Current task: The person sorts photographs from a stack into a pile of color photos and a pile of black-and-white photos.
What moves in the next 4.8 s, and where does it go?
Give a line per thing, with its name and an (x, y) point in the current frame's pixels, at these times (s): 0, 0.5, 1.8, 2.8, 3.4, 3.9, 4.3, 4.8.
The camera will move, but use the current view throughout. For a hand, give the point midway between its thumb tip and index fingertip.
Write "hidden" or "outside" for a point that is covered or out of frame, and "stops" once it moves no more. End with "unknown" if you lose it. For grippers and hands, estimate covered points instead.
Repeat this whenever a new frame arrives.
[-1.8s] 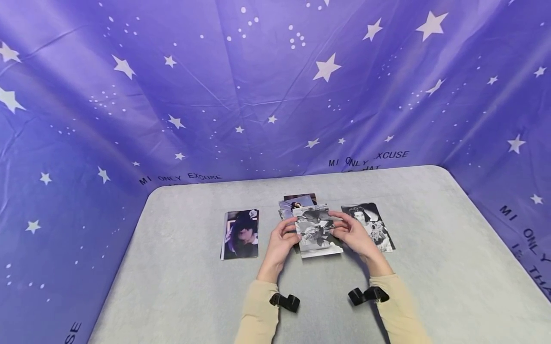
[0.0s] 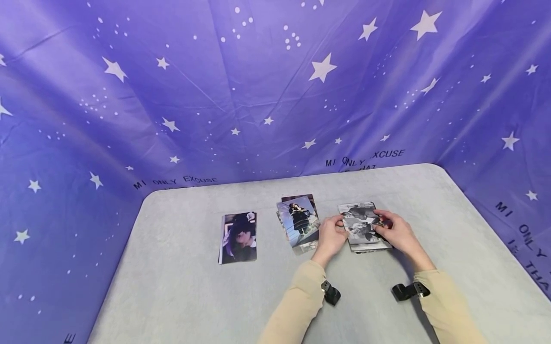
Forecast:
blue color photo of a figure in black: (300, 221) (300, 221) (300, 221) (299, 220) (300, 224) (298, 228) (293, 229) (280, 232)
left hand: (350, 226) (352, 232) (299, 228) (286, 229) (283, 231) (282, 232) (278, 232) (266, 235)
right hand: (379, 219) (381, 221) (341, 221) (325, 221) (323, 222) (319, 226) (313, 227) (300, 228)

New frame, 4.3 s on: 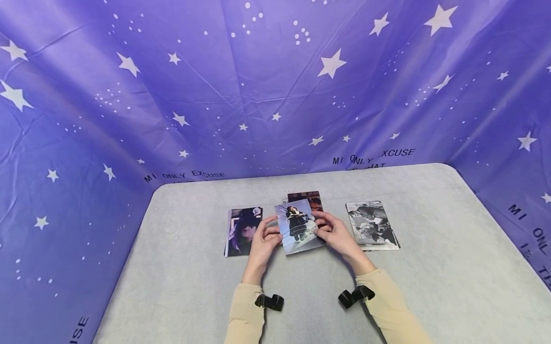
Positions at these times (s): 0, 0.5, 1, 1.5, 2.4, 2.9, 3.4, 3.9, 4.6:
blue color photo of a figure in black: (298, 226) (285, 228) (269, 227) (249, 229) (243, 229) (242, 229) stops
left hand: (283, 228) (271, 231) (255, 230) (238, 231) (230, 233) (231, 232) (232, 230) (249, 228) (279, 225)
right hand: (318, 224) (305, 225) (288, 224) (269, 230) (261, 233) (261, 234) (268, 233) (284, 227) (313, 217)

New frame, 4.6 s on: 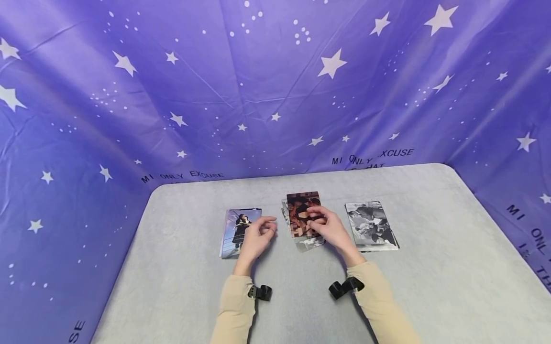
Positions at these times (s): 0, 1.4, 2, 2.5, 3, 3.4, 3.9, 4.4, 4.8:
red-brown color photo: (306, 214) (304, 217) (298, 222) (287, 224) (276, 225) (264, 228) (252, 232) (242, 233) (241, 234)
left hand: (278, 226) (290, 224) (284, 225) (273, 228) (262, 229) (250, 231) (239, 234) (229, 235) (227, 236)
right hand: (312, 218) (323, 215) (317, 220) (305, 221) (294, 222) (283, 225) (270, 230) (262, 232) (259, 234)

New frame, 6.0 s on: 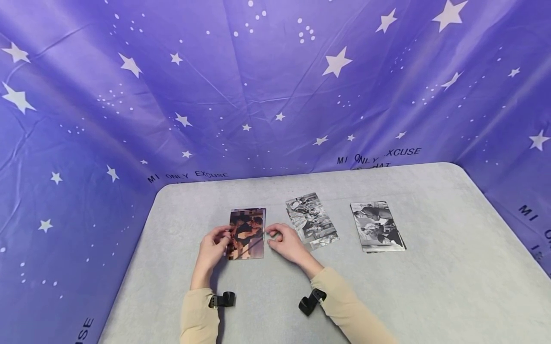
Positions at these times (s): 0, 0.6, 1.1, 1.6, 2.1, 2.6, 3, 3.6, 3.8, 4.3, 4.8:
gray, finely detailed black-and-white photo: (311, 218) (311, 218) (311, 218) (311, 218) (311, 218) (318, 222) (320, 225) (319, 228) (318, 229) (323, 228) (334, 226)
left hand: (234, 233) (240, 234) (251, 234) (265, 232) (285, 234) (297, 227) (295, 227) (292, 226) (292, 225) (297, 224) (305, 223)
right hand: (271, 238) (290, 232) (305, 227) (321, 220) (329, 217) (330, 215) (330, 217) (330, 220) (330, 222) (336, 222) (343, 221)

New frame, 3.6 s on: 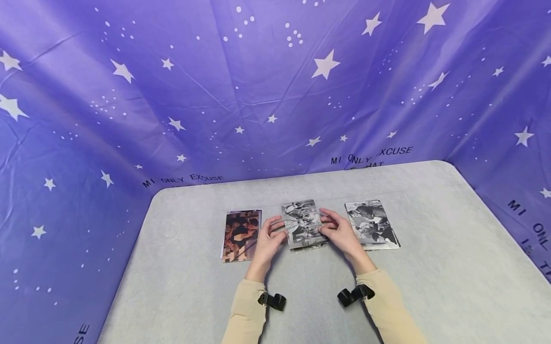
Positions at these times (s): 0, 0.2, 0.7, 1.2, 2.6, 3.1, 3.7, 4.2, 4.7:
gray, finely detailed black-and-white photo: (302, 224) (303, 225) (308, 224) (315, 222) (341, 223) (355, 224) (365, 225) (370, 226) (371, 227)
left hand: (287, 226) (287, 226) (292, 224) (300, 223) (325, 224) (340, 225) (352, 227) (358, 227) (358, 229)
right hand: (324, 220) (325, 222) (330, 222) (337, 220) (362, 218) (377, 220) (387, 221) (392, 223) (393, 223)

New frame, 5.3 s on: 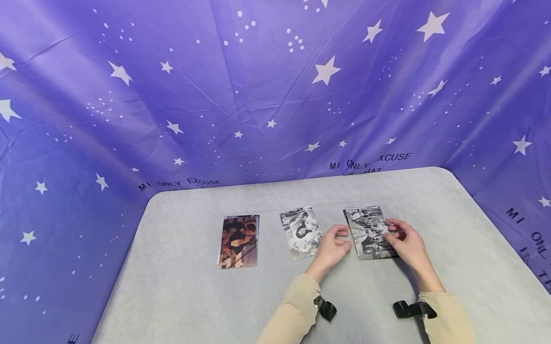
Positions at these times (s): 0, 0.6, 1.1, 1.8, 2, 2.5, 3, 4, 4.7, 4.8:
light black-and-white photo with dark curl: (302, 232) (302, 232) (302, 232) (302, 232) (302, 232) (301, 233) (304, 233) (311, 235) (318, 236) (321, 237)
left hand: (355, 238) (326, 239) (308, 238) (285, 236) (280, 235) (283, 233) (284, 233) (293, 232) (300, 234) (304, 234)
right hand: (391, 228) (377, 230) (360, 230) (337, 229) (330, 229) (323, 228) (325, 228) (333, 226) (336, 230) (340, 229)

